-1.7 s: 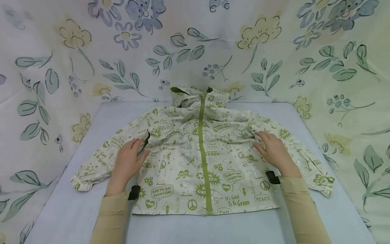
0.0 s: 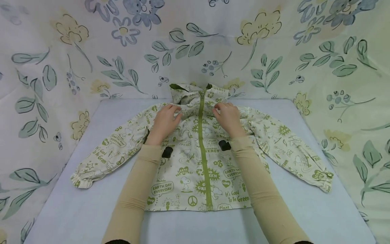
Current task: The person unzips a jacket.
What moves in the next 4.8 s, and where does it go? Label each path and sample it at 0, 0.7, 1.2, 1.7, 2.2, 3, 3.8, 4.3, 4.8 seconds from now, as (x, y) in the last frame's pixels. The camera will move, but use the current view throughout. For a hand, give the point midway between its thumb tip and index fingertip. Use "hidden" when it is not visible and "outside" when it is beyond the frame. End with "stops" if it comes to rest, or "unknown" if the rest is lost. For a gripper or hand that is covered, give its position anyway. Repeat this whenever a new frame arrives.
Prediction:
left hand: (181, 111) (195, 95) (198, 93) (200, 99) (200, 100) (199, 102) (196, 99) (195, 96) (192, 92)
right hand: (213, 109) (208, 107) (209, 107) (205, 107) (203, 106) (202, 108) (201, 113) (202, 115) (201, 116)

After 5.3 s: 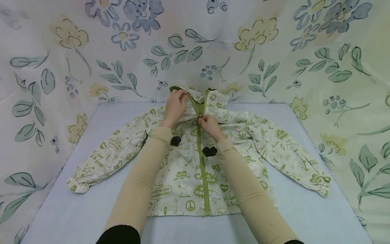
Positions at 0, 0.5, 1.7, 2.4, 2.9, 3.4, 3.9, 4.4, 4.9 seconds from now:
left hand: (187, 94) (184, 93) (179, 88) (177, 88) (177, 88) (174, 86) (170, 84) (168, 82) (164, 82)
right hand: (199, 121) (199, 124) (198, 127) (198, 128) (198, 130) (198, 132) (199, 138) (198, 141) (199, 145)

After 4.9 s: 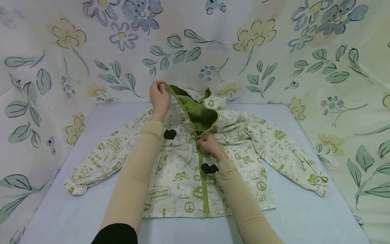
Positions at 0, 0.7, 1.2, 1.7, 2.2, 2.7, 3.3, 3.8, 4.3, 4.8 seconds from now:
left hand: (162, 83) (160, 82) (159, 82) (169, 88) (200, 124) (199, 127) (200, 137) (196, 140) (196, 141) (195, 133)
right hand: (198, 145) (198, 153) (198, 154) (198, 154) (198, 153) stops

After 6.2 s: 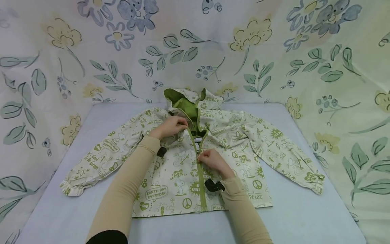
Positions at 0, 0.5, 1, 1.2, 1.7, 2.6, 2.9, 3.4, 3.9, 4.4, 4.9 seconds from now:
left hand: (187, 127) (187, 127) (186, 127) (186, 126) (186, 126) (184, 122) (184, 122) (183, 121) (181, 119) (183, 121) (203, 147)
right hand: (198, 161) (199, 167) (199, 171) (200, 172) (200, 176) (202, 176) (201, 177) (202, 179) (204, 185) (204, 184) (204, 181)

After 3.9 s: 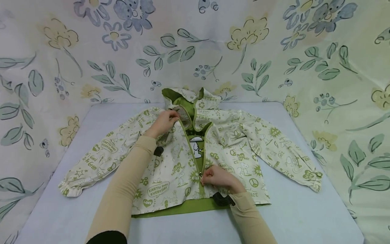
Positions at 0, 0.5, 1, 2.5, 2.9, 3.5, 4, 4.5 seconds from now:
left hand: (179, 118) (181, 121) (201, 147) (195, 159) (194, 156) (192, 153) (190, 151) (185, 147)

